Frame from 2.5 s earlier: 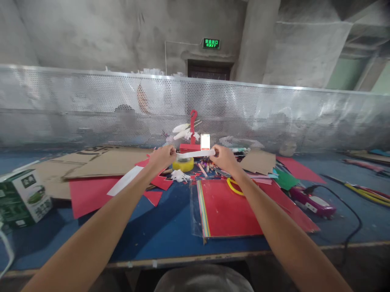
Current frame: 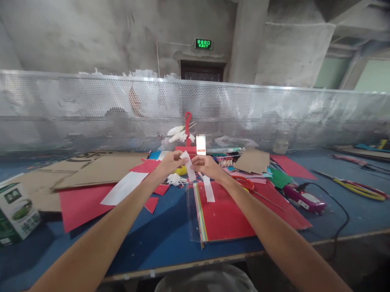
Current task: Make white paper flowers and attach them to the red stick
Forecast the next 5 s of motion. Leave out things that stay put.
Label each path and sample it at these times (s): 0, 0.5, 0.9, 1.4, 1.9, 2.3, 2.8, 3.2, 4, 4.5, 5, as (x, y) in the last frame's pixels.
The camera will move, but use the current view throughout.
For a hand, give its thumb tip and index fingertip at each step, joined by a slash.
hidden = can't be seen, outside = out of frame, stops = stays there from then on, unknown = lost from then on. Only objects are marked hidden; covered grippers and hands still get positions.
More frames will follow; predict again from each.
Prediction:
white paper strip: (189, 165) (193, 174) (191, 175) (193, 171) (194, 169) (195, 168) (195, 166) (193, 164) (188, 167) (192, 169) (192, 168)
left hand: (190, 160)/(187, 160) (191, 171)/(192, 166) (189, 173)/(188, 175) (190, 173)/(188, 174) (188, 176)/(188, 176) (189, 176)/(190, 176) (193, 173)/(195, 165) (193, 169)/(195, 168) (192, 161)/(192, 159) (188, 163)/(188, 161) (187, 163)/(190, 163)
right hand: (190, 168)/(191, 164) (192, 172)/(190, 172) (193, 173)/(192, 172) (196, 175)/(190, 172) (192, 171)/(192, 171) (194, 167)/(194, 169) (196, 162)/(198, 165) (195, 167)/(194, 163) (191, 169)/(190, 163) (195, 168)/(193, 167) (192, 170)/(193, 171)

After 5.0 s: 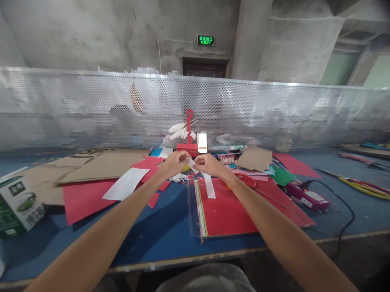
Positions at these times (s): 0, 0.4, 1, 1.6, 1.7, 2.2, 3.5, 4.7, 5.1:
left hand: (188, 160)/(191, 160) (190, 165)/(191, 168) (192, 167)/(189, 171) (193, 168)/(190, 171) (191, 169)/(190, 171) (193, 168)/(190, 170) (193, 168)/(189, 171) (194, 164)/(190, 169) (194, 164)/(190, 169)

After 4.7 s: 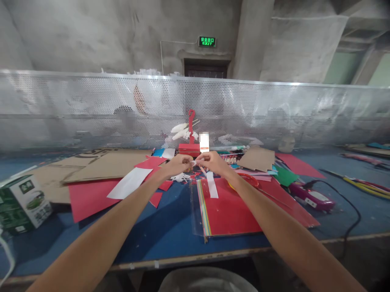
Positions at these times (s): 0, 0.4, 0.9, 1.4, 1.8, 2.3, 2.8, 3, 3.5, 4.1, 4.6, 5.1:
right hand: (196, 162)/(196, 164) (198, 160)/(198, 165) (197, 156)/(203, 169) (198, 160)/(200, 166) (196, 162)/(197, 164) (196, 163)/(196, 164) (197, 162)/(199, 169) (199, 162)/(197, 162) (197, 157)/(203, 168) (199, 158)/(202, 167) (198, 161)/(198, 162) (198, 157)/(203, 166)

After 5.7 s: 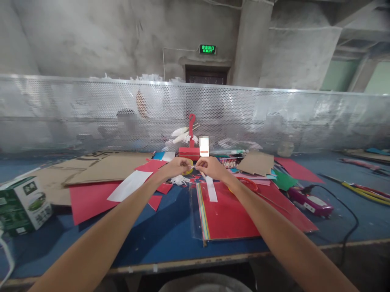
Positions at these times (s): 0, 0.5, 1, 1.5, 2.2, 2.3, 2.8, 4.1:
white paper strip: (194, 166) (195, 165) (195, 167) (178, 175) hidden hidden hidden hidden
white paper strip: (211, 189) (211, 189) (211, 189) (211, 189) (213, 189) (213, 188) (197, 172) (198, 167)
left hand: (192, 169)/(190, 171) (191, 167)/(190, 168) (194, 169)/(191, 170) (176, 175)/(175, 173) (181, 171)/(180, 168) (183, 170)/(182, 167) (199, 169)/(198, 160) (200, 165)/(196, 164)
right hand: (196, 168)/(196, 169) (198, 160)/(201, 168) (196, 160)/(204, 172) (207, 171)/(207, 172) (212, 182)/(205, 174) (210, 179)/(204, 172) (201, 162)/(200, 156) (199, 162)/(199, 155)

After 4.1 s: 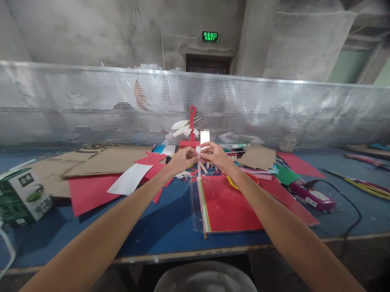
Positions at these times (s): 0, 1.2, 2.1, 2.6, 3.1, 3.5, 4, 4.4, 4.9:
white paper strip: (199, 161) (199, 161) (193, 160) (192, 161) (199, 156) (214, 145) (219, 144) (215, 181) (216, 183)
white paper strip: hidden hidden hidden hidden (180, 150) (178, 143) (187, 154) (194, 160) (195, 156)
left hand: (201, 158)/(197, 158) (197, 155)/(193, 155) (196, 156)/(193, 157) (184, 157)/(187, 157) (175, 150)/(177, 147) (176, 143)/(174, 142) (184, 149)/(185, 150) (192, 152)/(192, 152) (194, 153)/(191, 153)
right hand: (200, 155)/(200, 148) (200, 156)/(200, 148) (198, 159)/(197, 148) (201, 160)/(197, 149) (207, 157)/(204, 149) (222, 143)/(222, 137) (221, 148)/(218, 142) (208, 164)/(208, 161) (195, 162)/(197, 161)

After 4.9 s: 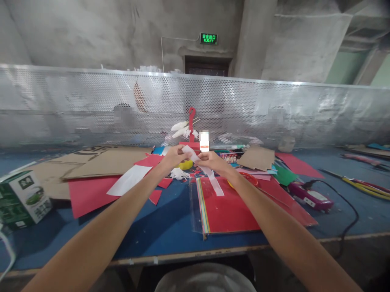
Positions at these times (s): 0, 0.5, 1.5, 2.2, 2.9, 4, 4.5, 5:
white paper strip: (194, 157) (193, 156) (196, 169) (195, 168) (200, 163) (200, 157) (197, 160) (197, 160)
left hand: (193, 154)/(191, 154) (190, 157)/(188, 153) (199, 172)/(197, 171) (197, 169)/(192, 172) (197, 166)/(194, 170) (197, 167)/(197, 162) (199, 164)/(201, 161) (197, 161)/(197, 161)
right hand: (194, 163)/(196, 162) (199, 160)/(199, 161) (199, 171)/(198, 169) (199, 171)/(198, 164) (199, 164)/(196, 166) (199, 156)/(199, 157) (201, 161)/(199, 154) (199, 167)/(193, 153)

